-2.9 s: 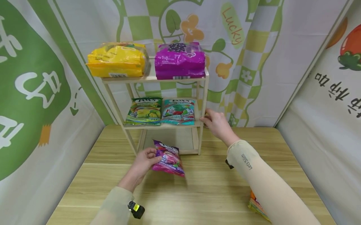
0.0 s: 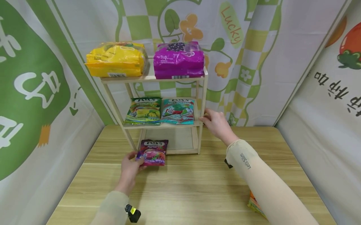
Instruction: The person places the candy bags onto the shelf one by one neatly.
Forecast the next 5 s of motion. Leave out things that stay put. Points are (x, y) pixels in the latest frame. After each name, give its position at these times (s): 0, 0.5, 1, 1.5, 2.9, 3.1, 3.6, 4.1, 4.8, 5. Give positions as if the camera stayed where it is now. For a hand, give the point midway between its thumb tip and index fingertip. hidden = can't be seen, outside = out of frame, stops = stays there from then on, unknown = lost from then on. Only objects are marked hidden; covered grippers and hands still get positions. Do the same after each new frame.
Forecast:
purple Fox's berries candy bag: (153, 153) (153, 152) (153, 151) (154, 150) (153, 146) (154, 145) (153, 144) (153, 143) stops
left hand: (137, 155) (144, 158) (146, 157) (145, 156) (149, 157) (148, 157) (148, 155) (148, 153) stops

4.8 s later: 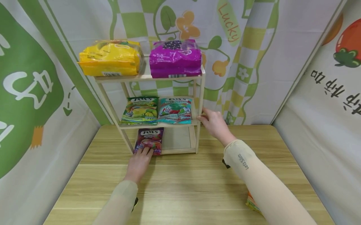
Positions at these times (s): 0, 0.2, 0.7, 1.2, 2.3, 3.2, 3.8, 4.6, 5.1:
left hand: (146, 151) (146, 151) (146, 151) (146, 151) (145, 150) (128, 145) (119, 135) (117, 127) (117, 124)
right hand: (193, 118) (193, 118) (193, 118) (193, 117) (193, 117) (193, 116) (195, 117) (207, 124) (223, 133)

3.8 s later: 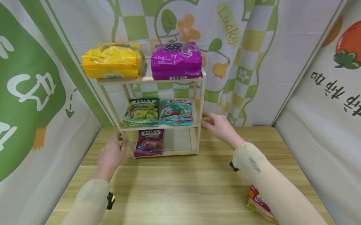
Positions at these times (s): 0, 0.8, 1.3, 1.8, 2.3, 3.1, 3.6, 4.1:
orange Fox's fruits candy bag: (259, 203) (259, 203) (259, 203) (259, 203) (259, 203) (259, 203) (265, 199) (266, 200)
left hand: (120, 136) (118, 129) (118, 126) stops
right hand: (196, 118) (208, 125) (223, 134) (235, 143) (243, 153) (247, 170) (252, 177) (248, 179)

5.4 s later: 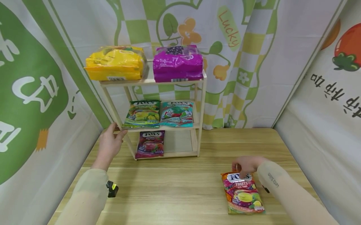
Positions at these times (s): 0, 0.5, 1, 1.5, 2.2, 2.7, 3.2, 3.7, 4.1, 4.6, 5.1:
orange Fox's fruits candy bag: (243, 193) (242, 193) (243, 193) (242, 192) (230, 192) (218, 183) (205, 175) (195, 171) (189, 167) (185, 165) (184, 164)
right hand: (230, 173) (232, 173) (242, 178) (237, 179) (227, 177) (218, 169) (206, 162) (197, 159) (192, 157) (188, 156) (187, 154)

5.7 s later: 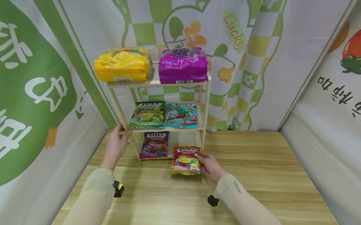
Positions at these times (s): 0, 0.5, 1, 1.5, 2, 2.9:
orange Fox's fruits candy bag: (186, 161) (184, 156) (184, 157) (185, 156) (184, 155) (182, 146)
right hand: (192, 153) (188, 156) (188, 159) (188, 158) (188, 156) (188, 153)

